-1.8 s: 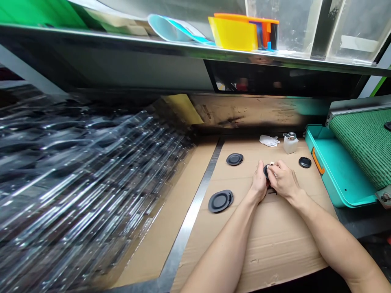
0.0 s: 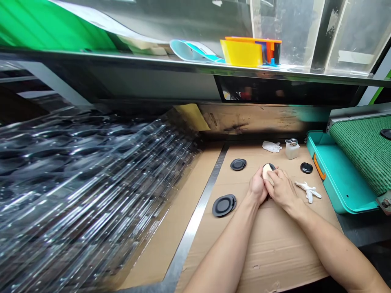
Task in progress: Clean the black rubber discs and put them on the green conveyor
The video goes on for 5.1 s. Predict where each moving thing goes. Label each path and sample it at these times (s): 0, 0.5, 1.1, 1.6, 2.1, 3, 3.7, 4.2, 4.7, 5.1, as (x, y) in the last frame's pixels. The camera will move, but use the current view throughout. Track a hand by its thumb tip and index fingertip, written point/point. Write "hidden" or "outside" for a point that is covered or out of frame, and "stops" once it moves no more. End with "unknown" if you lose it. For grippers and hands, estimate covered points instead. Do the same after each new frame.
black rubber disc: (271, 168) (268, 168) (269, 170) (270, 181) (261, 177) (237, 160) stops
black rubber disc: (386, 133) (386, 133) (386, 133) (386, 133) (386, 133) (386, 133) (387, 138) (272, 168) (270, 173) (267, 171)
cream round sponge pad: (267, 172) (280, 170) (280, 168) (280, 170) (280, 170) (280, 171) (281, 170) (281, 170) (268, 174) (273, 164)
left hand: (263, 165)/(275, 165) (267, 163)/(265, 161) (280, 174)/(263, 154) (269, 173)/(265, 174) (261, 183)/(264, 165) (239, 168)/(240, 157) (386, 138)/(376, 136) (258, 157)/(272, 159) (265, 165)/(276, 164) (266, 165)/(274, 163)
right hand: (267, 178)/(267, 173) (277, 176)/(281, 172) (280, 175)/(282, 172) (278, 175)/(282, 171) stops

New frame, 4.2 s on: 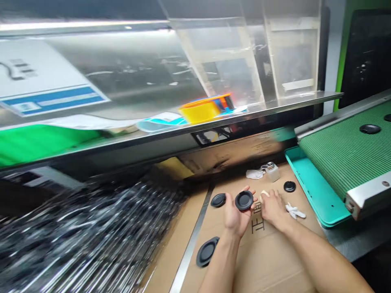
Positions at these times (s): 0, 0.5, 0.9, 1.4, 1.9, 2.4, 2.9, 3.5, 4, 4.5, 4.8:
cream round sponge pad: (263, 195) (251, 203) (256, 191) (255, 194) (251, 201) (261, 193) (259, 187) (261, 189) (258, 190) (260, 197) (257, 206)
left hand: (232, 191)/(248, 188) (244, 196)/(256, 192) (247, 195)/(254, 191) (248, 195)/(253, 192) (246, 196)/(252, 191) (245, 195)/(252, 189) (248, 195)/(254, 188) (245, 195)/(251, 187) (246, 195)/(254, 188) (242, 196)/(249, 189) (248, 195)/(256, 190)
right hand: (263, 203)/(261, 198) (248, 210)/(248, 200) (252, 204)/(252, 196) (252, 204)/(251, 197) (250, 208)/(247, 201) (255, 202)/(257, 190) (255, 198)/(261, 187) (257, 198)/(261, 188) (254, 200)/(258, 190) (259, 195)/(260, 193) (255, 204)/(256, 205)

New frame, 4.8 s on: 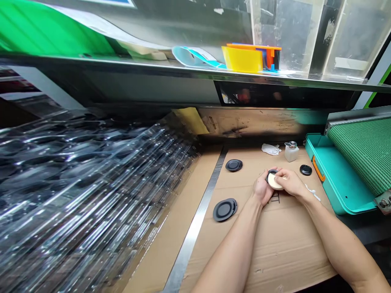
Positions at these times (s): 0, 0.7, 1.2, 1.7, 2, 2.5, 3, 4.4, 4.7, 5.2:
black rubber disc: (271, 175) (268, 175) (265, 172) (266, 176) (273, 179) (274, 181) (275, 182) (277, 183) stops
cream round sponge pad: (274, 181) (276, 184) (283, 182) stops
small white cloth: (313, 193) (312, 197) (311, 199) (286, 183) (285, 191) (278, 180) (278, 181) (278, 177) stops
left hand: (267, 169)/(276, 167) (263, 170)/(271, 166) (256, 163)/(264, 165) (257, 168)/(270, 172) (267, 164)/(276, 172) (269, 164)/(279, 174) (274, 166)/(279, 178) (277, 170)/(277, 184) stops
right hand: (276, 179)/(275, 180) (277, 181)/(275, 182) (300, 183)/(305, 183) (285, 166)/(285, 168) (278, 175)/(278, 177) (282, 175)/(278, 176) (281, 177)/(278, 179) (281, 177)/(282, 181) stops

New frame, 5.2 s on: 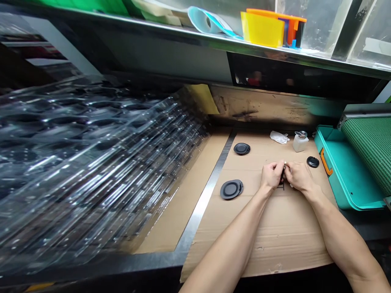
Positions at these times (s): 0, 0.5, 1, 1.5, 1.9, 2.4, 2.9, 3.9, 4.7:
black rubber disc: (283, 173) (284, 173) (274, 166) (274, 164) (275, 161) (275, 163) (287, 165) (241, 185) (236, 190)
cream round sponge pad: (289, 171) (289, 171) (289, 171) (288, 170) (287, 158) (280, 161) (282, 162) (286, 165) (286, 163)
small white cloth: (285, 164) hidden hidden hidden (317, 183) stops
left hand: (285, 161)/(282, 173) (284, 161)/(282, 173) (271, 159)/(279, 162) (270, 156)/(279, 161) (270, 156)/(276, 154) (274, 158)/(281, 156) (297, 172)/(283, 147) (243, 172)/(237, 175) (245, 199)/(244, 180)
right hand: (286, 166)/(287, 171) (286, 166)/(286, 171) (297, 159)/(296, 165) (291, 167)/(291, 166) (284, 164)/(287, 156) (281, 167)/(280, 160) (287, 170)/(286, 167) (284, 169)/(284, 163) (283, 169)/(285, 166)

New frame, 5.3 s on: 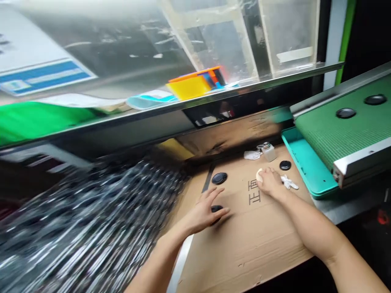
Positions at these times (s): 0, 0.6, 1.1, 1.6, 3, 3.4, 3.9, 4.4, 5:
black rubber disc: (346, 113) (344, 117) (253, 170) (248, 180) (252, 176) (254, 175) (256, 176) stops
cream round sponge pad: (259, 174) (261, 172) (263, 171) (250, 175) (251, 172) (259, 172) (257, 186) (259, 168) (258, 171)
left hand: (229, 204)/(227, 187) (357, 115)/(347, 110) (255, 164)/(256, 162) (242, 170)/(245, 173) (247, 171)/(252, 168) (245, 171)/(250, 168) (248, 171)/(254, 169) stops

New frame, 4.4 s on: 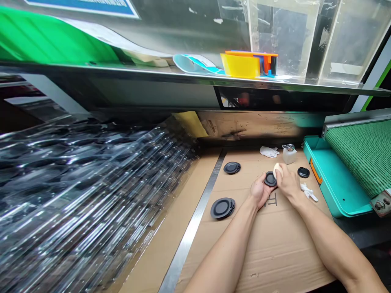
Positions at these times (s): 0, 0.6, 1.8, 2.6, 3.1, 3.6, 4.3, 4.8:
black rubber disc: (271, 179) (269, 179) (262, 175) (266, 177) (272, 183) stops
cream round sponge pad: (277, 170) (275, 173) (285, 174) (285, 171) stops
small white cloth: (309, 192) (309, 192) hidden (281, 178) hidden hidden hidden (284, 194)
left hand: (267, 172)/(273, 170) (265, 172)/(273, 170) (255, 169)/(263, 167) (261, 169)/(272, 171) (270, 171)/(277, 179) (272, 172)/(278, 182) (273, 172)/(279, 178) (272, 174)/(280, 180)
right hand: (275, 174)/(276, 168) (275, 174)/(279, 171) (291, 170)/(294, 168) (280, 177)/(280, 180) (275, 178)/(274, 179) (276, 178)/(277, 183) (280, 180)/(280, 183) (280, 179)/(279, 182)

